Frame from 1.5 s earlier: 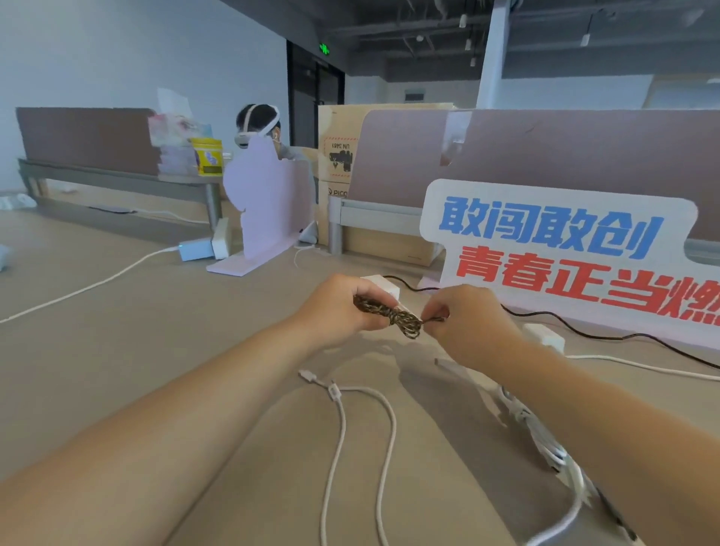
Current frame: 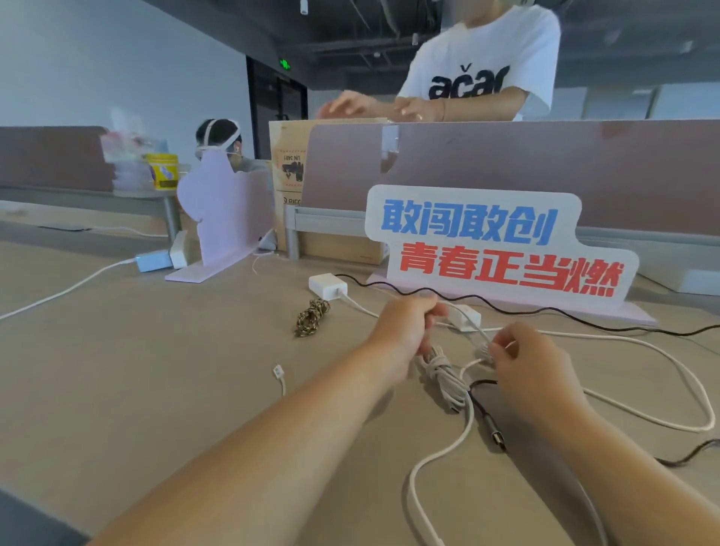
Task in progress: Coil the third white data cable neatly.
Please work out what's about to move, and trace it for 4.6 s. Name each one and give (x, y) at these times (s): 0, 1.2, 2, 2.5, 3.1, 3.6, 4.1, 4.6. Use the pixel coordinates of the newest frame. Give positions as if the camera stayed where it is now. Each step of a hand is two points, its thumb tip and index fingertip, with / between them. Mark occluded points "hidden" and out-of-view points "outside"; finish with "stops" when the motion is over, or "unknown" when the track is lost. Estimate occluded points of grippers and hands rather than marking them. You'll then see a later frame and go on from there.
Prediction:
white data cable: (456, 313) (449, 357) (379, 321) (443, 357) (365, 292) (423, 337) (466, 358) (365, 284)
left hand: (431, 294)/(446, 314) (476, 293)/(481, 365) (340, 267)/(370, 282) (473, 294)/(479, 372) (339, 263)/(374, 263) (422, 288)/(446, 336) (466, 300)/(483, 369) (323, 259)/(366, 252)
right hand: (495, 340)/(489, 344) (457, 331)/(468, 338) (458, 337)/(457, 361) (464, 321)/(474, 329) (455, 327)/(455, 346) (451, 323)/(460, 326) (467, 313)/(472, 332) (462, 342)/(458, 363)

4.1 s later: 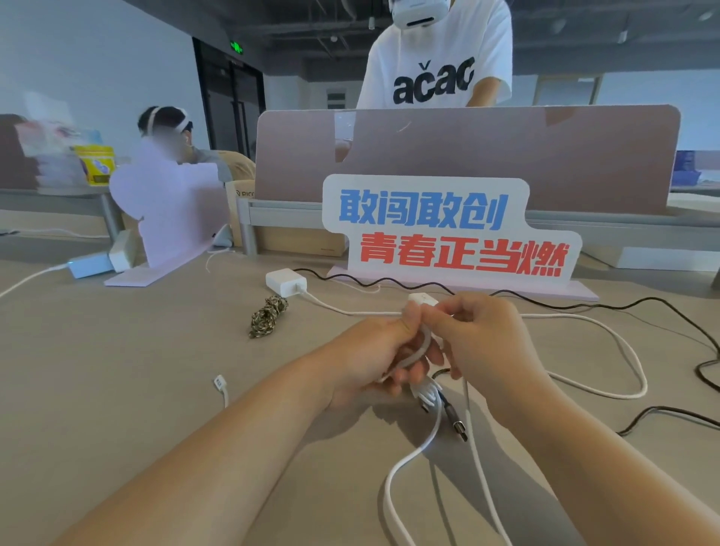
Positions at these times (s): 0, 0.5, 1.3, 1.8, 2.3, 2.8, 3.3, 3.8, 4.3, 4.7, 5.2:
white data cable: (416, 351) (312, 283) (415, 340) (328, 295) (352, 308) (405, 354) (346, 300) (358, 337) (398, 362) (401, 361) (395, 318)
left hand: (418, 291)/(438, 359) (272, 256)/(316, 246) (437, 294)/(432, 356) (302, 259)/(338, 262) (360, 282)/(368, 323) (437, 321)/(432, 361) (321, 257)/(367, 268) (339, 263)/(356, 304) (420, 296)/(438, 363) (430, 322)/(429, 366) (397, 282)/(406, 320)
right hand: (420, 304)/(426, 323) (417, 333)/(414, 354) (428, 304)/(423, 321) (407, 347)/(411, 375) (396, 338)/(399, 358) (424, 317)/(424, 329) (411, 318)/(400, 332) (379, 348)/(404, 368) (415, 325)/(410, 332) (409, 302)/(408, 311) (403, 323)/(403, 317)

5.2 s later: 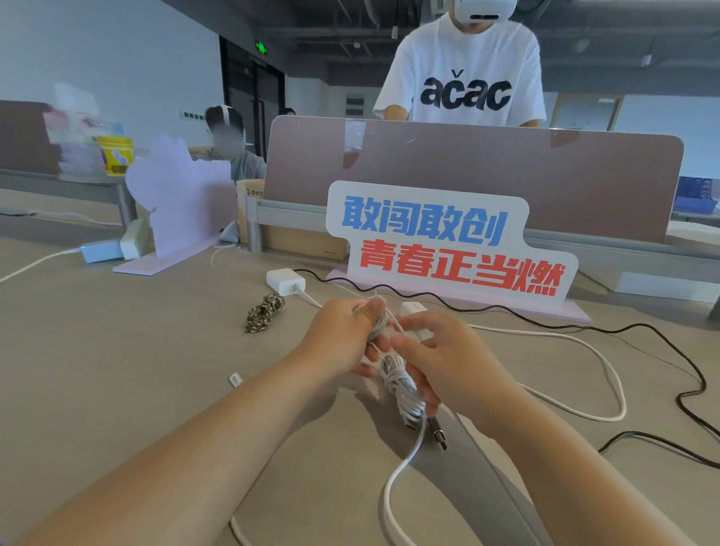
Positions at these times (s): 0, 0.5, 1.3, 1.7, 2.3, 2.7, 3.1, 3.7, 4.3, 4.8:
white data cable: (380, 324) (310, 302) (392, 349) (334, 303) (337, 306) (395, 356) (378, 317) (302, 304) (418, 377) (376, 323)
left hand: (386, 290)/(392, 327) (281, 265)/(311, 273) (425, 325)/(417, 357) (326, 261)/(356, 276) (332, 273)/(339, 301) (406, 296)/(415, 362) (383, 281)/(393, 313) (278, 265)/(309, 280) (436, 308)/(443, 389) (386, 282)/(389, 324)
right hand: (387, 330)/(388, 324) (404, 339)/(409, 363) (425, 315)/(423, 338) (422, 322)/(421, 350) (386, 350)/(392, 356) (419, 318)/(419, 317) (424, 311)/(424, 334) (421, 327)/(426, 351) (433, 301)/(435, 314) (395, 335)/(394, 361)

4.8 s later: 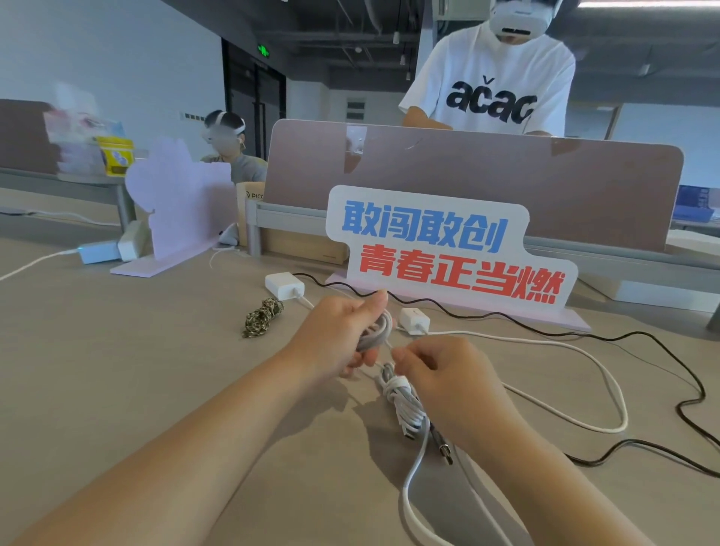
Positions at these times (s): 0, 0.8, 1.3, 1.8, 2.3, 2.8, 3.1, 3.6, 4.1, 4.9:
white data cable: (376, 330) (338, 303) (375, 360) (406, 376) (372, 329) (342, 312) (336, 306) (389, 362) (386, 349) (369, 323)
left hand: (386, 289)/(389, 331) (319, 283)/(333, 303) (379, 311)/(363, 360) (409, 342)/(419, 366) (383, 295)/(394, 336) (362, 280)/(363, 309) (354, 276)/(356, 313) (417, 318)/(390, 371) (406, 316)/(417, 332) (369, 311)/(397, 312)
right hand: (395, 343)/(393, 369) (405, 382)/(395, 388) (406, 334)/(408, 355) (432, 318)/(425, 334) (396, 358)/(398, 383) (390, 358)/(391, 390) (385, 351)/(394, 383) (413, 328)/(417, 341) (423, 323)/(427, 345) (397, 355)/(396, 379)

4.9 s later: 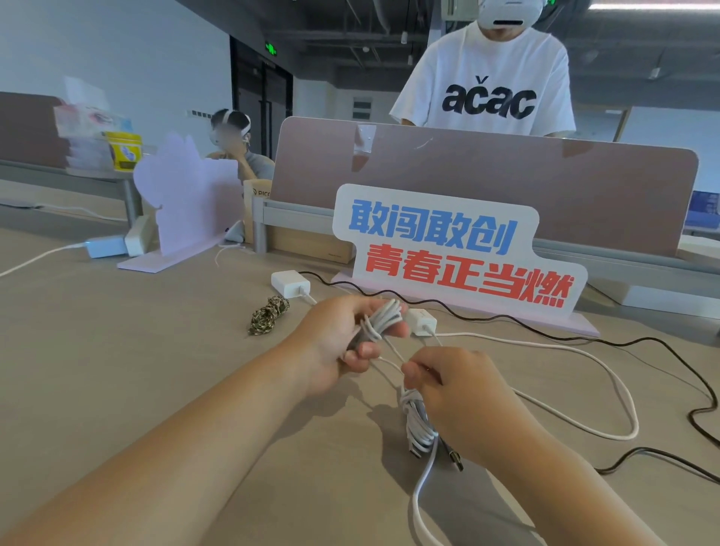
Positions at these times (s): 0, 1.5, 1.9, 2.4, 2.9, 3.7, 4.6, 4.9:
white data cable: (378, 323) (419, 378) (409, 332) (365, 327) (343, 299) (408, 379) (397, 349) (398, 339)
left hand: (378, 311)/(406, 313) (441, 347)/(420, 386) (395, 318)/(421, 308) (376, 289)/(380, 325) (354, 272)/(364, 303) (438, 351)/(450, 350) (434, 327)/(417, 365) (436, 317)/(437, 349)
right hand: (406, 356)/(404, 381) (464, 310)/(456, 321) (437, 342)/(441, 375) (408, 350)/(427, 387) (416, 346)/(426, 382) (422, 319)/(414, 334) (416, 338)/(445, 389) (421, 348)/(424, 385)

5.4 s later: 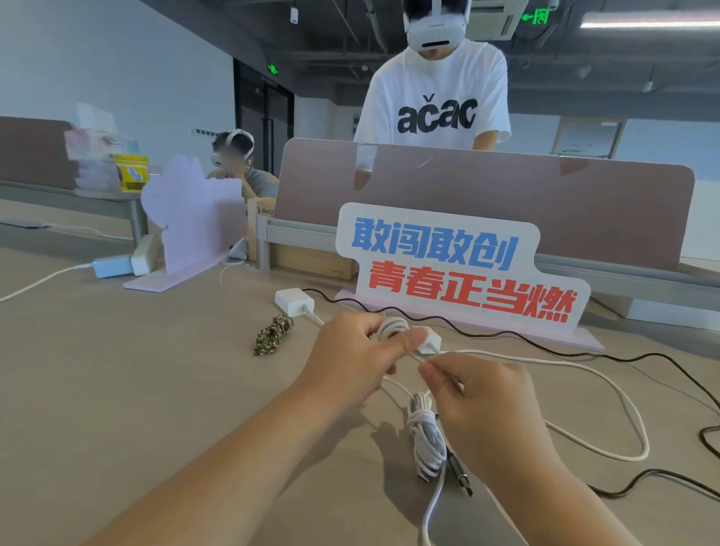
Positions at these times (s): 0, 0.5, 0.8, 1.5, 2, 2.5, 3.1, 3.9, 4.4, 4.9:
white data cable: (393, 331) (394, 345) (390, 338) (430, 352) (431, 349) (433, 354) (419, 354) (418, 371) (393, 364) (365, 374)
left hand: (425, 326)/(398, 359) (400, 306)/(412, 335) (394, 299)/(413, 331) (437, 332)/(462, 348) (441, 332)/(465, 332) (434, 337)/(459, 346) (426, 326)/(454, 339) (425, 346)/(432, 319) (413, 337)/(422, 351) (360, 382)/(374, 364)
right hand: (423, 364)/(433, 390) (417, 358)/(397, 352) (414, 347)/(398, 340) (445, 350)/(428, 342) (440, 348)/(434, 343) (437, 349)/(436, 350) (437, 362)/(423, 337) (423, 348)/(421, 341) (419, 367)/(404, 373) (392, 371)/(379, 354)

